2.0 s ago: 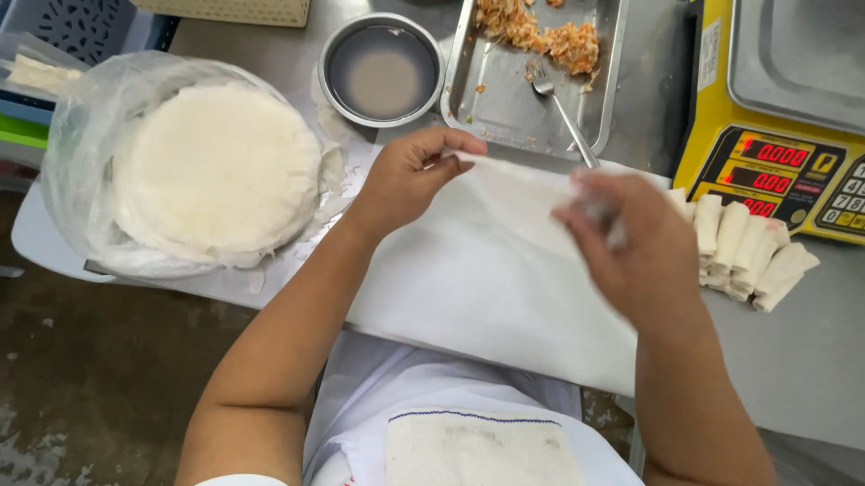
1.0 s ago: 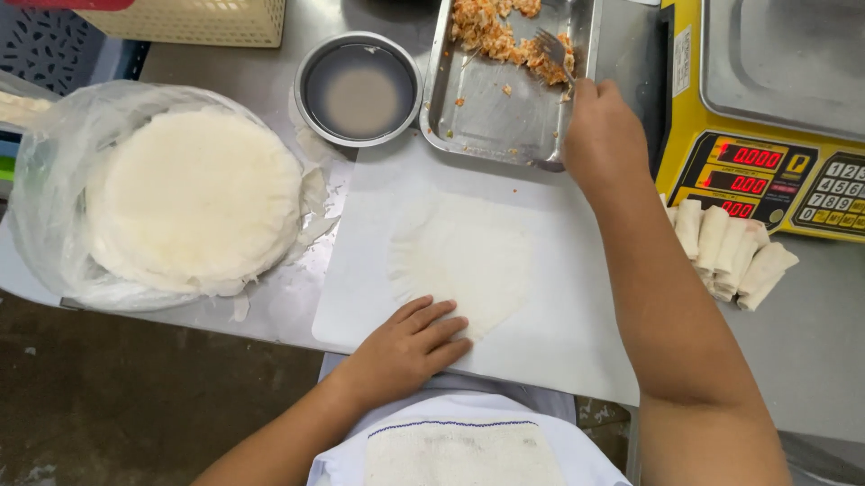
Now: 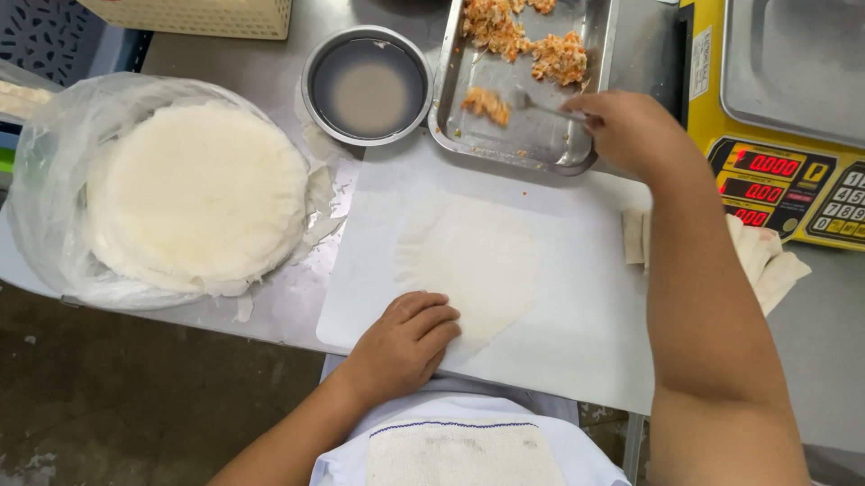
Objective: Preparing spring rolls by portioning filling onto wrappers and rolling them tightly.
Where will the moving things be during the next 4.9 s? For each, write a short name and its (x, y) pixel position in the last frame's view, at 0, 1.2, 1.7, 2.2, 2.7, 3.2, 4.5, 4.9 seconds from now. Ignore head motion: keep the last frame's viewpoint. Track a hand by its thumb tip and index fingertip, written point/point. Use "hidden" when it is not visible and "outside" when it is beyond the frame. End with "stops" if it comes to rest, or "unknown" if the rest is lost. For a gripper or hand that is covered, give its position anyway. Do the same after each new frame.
metal fork: (565, 113) (560, 124) (534, 123) (537, 146) (539, 191) (527, 314) (576, 121) (548, 105)
portion of orange filling: (487, 104) (501, 129) (474, 130) (480, 139) (474, 191) (472, 299) (474, 285) hidden
left hand: (447, 335)/(455, 330) (446, 334)/(454, 331) (444, 332)/(453, 331) (447, 333)/(454, 332) (448, 332)/(450, 327) (453, 322)/(459, 314) (455, 264)/(447, 249) (457, 304)/(457, 293)
right hand: (595, 121)/(566, 112) (602, 140)/(573, 127) (565, 125)/(537, 120) (581, 153)/(555, 148) (575, 202)/(561, 183) (576, 325)/(556, 317) (629, 182)/(614, 143) (474, 313)/(478, 294)

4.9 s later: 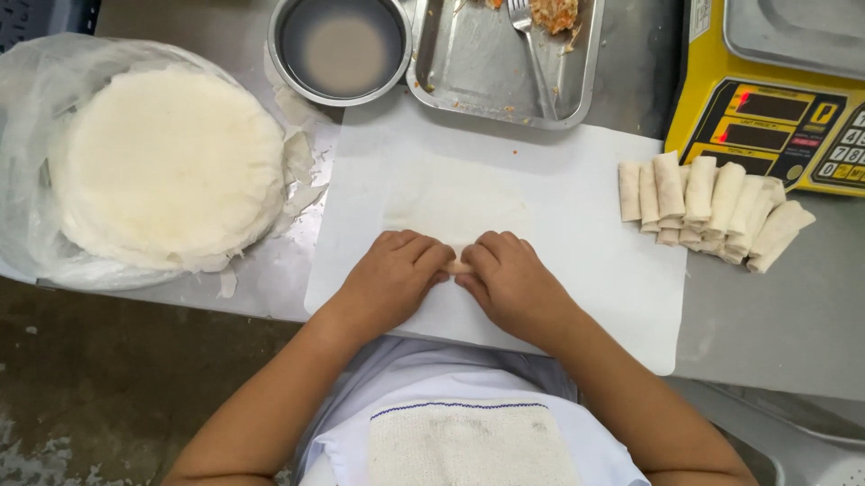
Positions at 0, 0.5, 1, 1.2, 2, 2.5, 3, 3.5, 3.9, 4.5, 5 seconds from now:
thin spring roll wrapper: (456, 236) (455, 236) (446, 228) (452, 219) (478, 219) (465, 213) (464, 215) (467, 205) (465, 238) (451, 264) (454, 270)
left hand: (445, 273)/(445, 261) (426, 255)/(428, 246) (428, 237)/(413, 226) (409, 246)/(394, 236) (444, 262)/(472, 239) (452, 251)/(465, 232) (457, 241)/(456, 230) (462, 234)/(463, 227) (454, 256)/(458, 245) (438, 286)/(447, 275) (447, 292)/(453, 280)
right hand: (463, 281)/(468, 262) (496, 255)/(487, 251) (481, 233)/(477, 225) (452, 264)/(426, 234) (501, 266)/(487, 245) (477, 269)/(467, 253) (477, 240)/(480, 237) (473, 218)/(463, 212) (447, 214)/(437, 173) (412, 83)/(379, 59) (516, 254)/(453, 234)

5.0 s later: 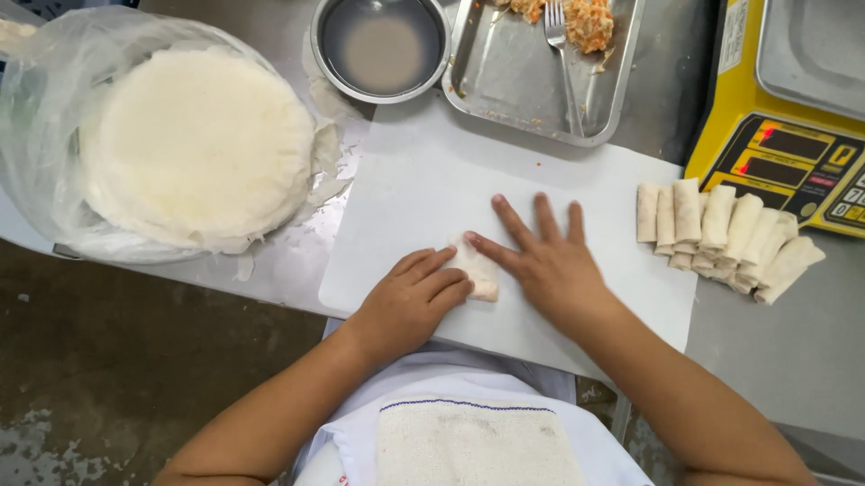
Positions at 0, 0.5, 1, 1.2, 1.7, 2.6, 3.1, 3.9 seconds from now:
left hand: (464, 297)/(471, 285) (463, 295)/(467, 285) (460, 296)/(469, 287) (458, 298)/(468, 287) (458, 297)/(465, 288) (459, 295)/(463, 283) (464, 304)/(463, 282) (458, 273)/(461, 266)
right hand: (532, 265)/(472, 240) (501, 262)/(442, 233) (507, 252)/(441, 229) (509, 263)/(444, 247) (461, 170)/(425, 135) (567, 289)/(499, 268) (475, 306)/(472, 286) (465, 281)/(476, 268)

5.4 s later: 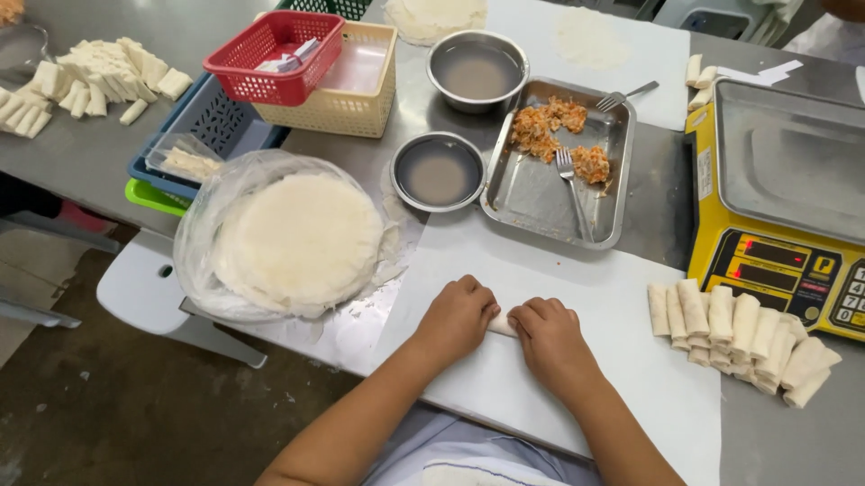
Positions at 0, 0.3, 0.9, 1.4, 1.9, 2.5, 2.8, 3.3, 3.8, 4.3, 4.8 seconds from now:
thin spring roll wrapper: (501, 324) (506, 326) (510, 312) (506, 351) (781, 376) (796, 344) stops
thin spring roll wrapper: hidden hidden hidden hidden hidden (296, 237) (298, 238) (198, 214) (502, 372) (511, 328) (508, 321)
left hand: (493, 307)/(490, 307) (495, 333)/(499, 318) (498, 301)/(494, 298) (500, 354)/(506, 338) (519, 374)/(532, 359) (343, 271)/(343, 260) (340, 248)/(336, 251) (244, 206)/(264, 208) (422, 297)/(490, 311) (472, 375)/(488, 374) (494, 400)/(504, 383)
right hand: (516, 323)/(511, 323) (511, 342)/(515, 323) (522, 308)/(521, 307) (508, 364)/(517, 341) (765, 392)/(803, 380) (718, 366)/(735, 358) (545, 390)/(548, 367) (548, 391)/(547, 372) (548, 339)/(548, 328) (573, 365)/(554, 359) (571, 228)/(574, 202)

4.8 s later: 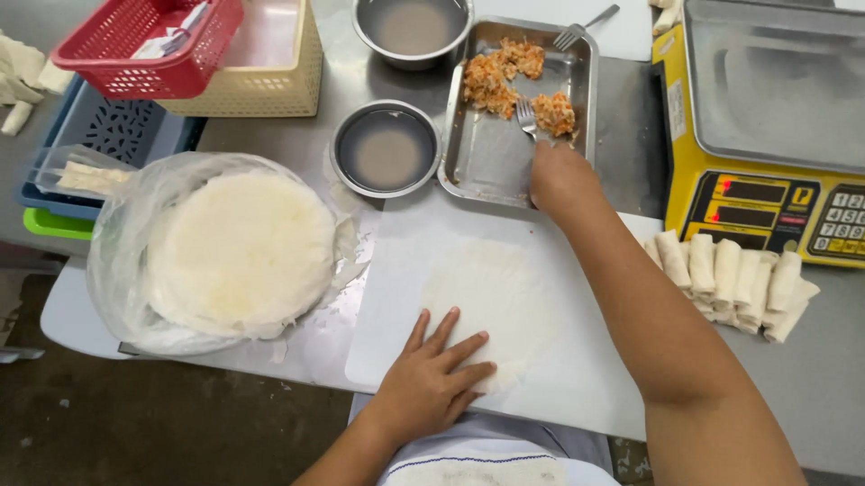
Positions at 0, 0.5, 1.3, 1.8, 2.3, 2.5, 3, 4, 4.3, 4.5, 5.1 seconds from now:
metal fork: (539, 144) (542, 114) (536, 160) (512, 181) (538, 337) (554, 349) (550, 359) (578, 172) (548, 171) stops
portion of orange filling: hidden hidden (483, 162) (464, 182) (481, 341) (476, 341) (484, 336) (488, 320) hidden hidden hidden
left hand: (483, 388)/(491, 369) (473, 381)/(479, 365) (467, 375)/(477, 364) (466, 376)/(480, 364) (459, 369)/(459, 365) (466, 364)/(464, 360) (470, 359)/(467, 353) (472, 302)/(468, 297) (479, 337)/(478, 307) (474, 350)/(471, 333) (455, 345)/(468, 325)
right hand: (542, 186)/(542, 156) (553, 154)/(549, 137) (582, 168)/(548, 163) (549, 182)/(521, 181) (598, 357)/(557, 335) (592, 370)/(571, 349) (598, 374)/(568, 360) (612, 206)/(593, 174) (491, 326)/(495, 303) (497, 348)/(500, 341) (520, 347)/(505, 335)

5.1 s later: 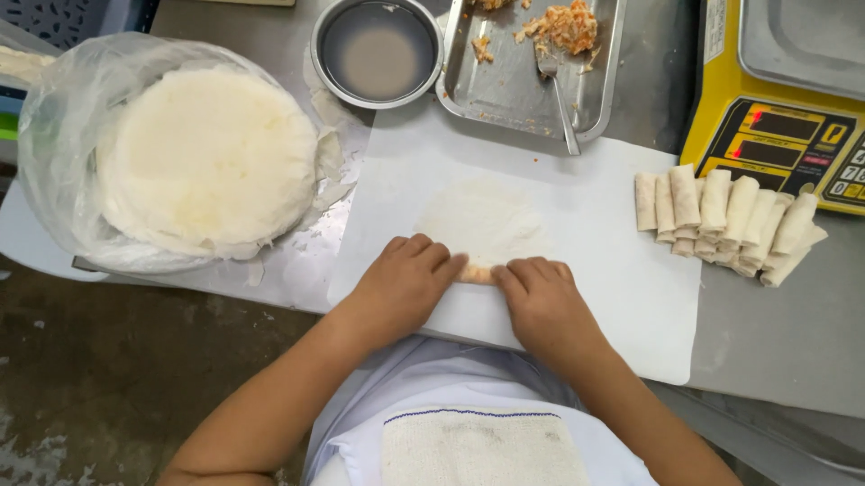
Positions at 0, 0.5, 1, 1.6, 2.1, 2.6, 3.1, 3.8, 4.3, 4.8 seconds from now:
thin spring roll wrapper: (477, 243) (475, 232) (491, 230) (498, 223) (487, 229) (484, 223) (476, 249) (468, 260) (471, 266) (471, 268)
left hand: (444, 283)/(458, 263) (444, 241)/(440, 241) (460, 259)/(455, 253) (468, 268)/(484, 259) (472, 275)/(480, 259) (479, 251)/(486, 241) (463, 278)/(469, 263) (451, 280)/(466, 272) (464, 288)/(469, 275) (465, 294)/(462, 284)
right hand: (511, 288)/(497, 275) (516, 245)/(509, 244) (487, 281)/(471, 247) (500, 281)/(491, 263) (494, 278)/(490, 265) (498, 236)/(497, 215) (474, 188)/(471, 149) (565, 228)/(468, 225) (517, 251)/(457, 224) (558, 289)/(498, 260)

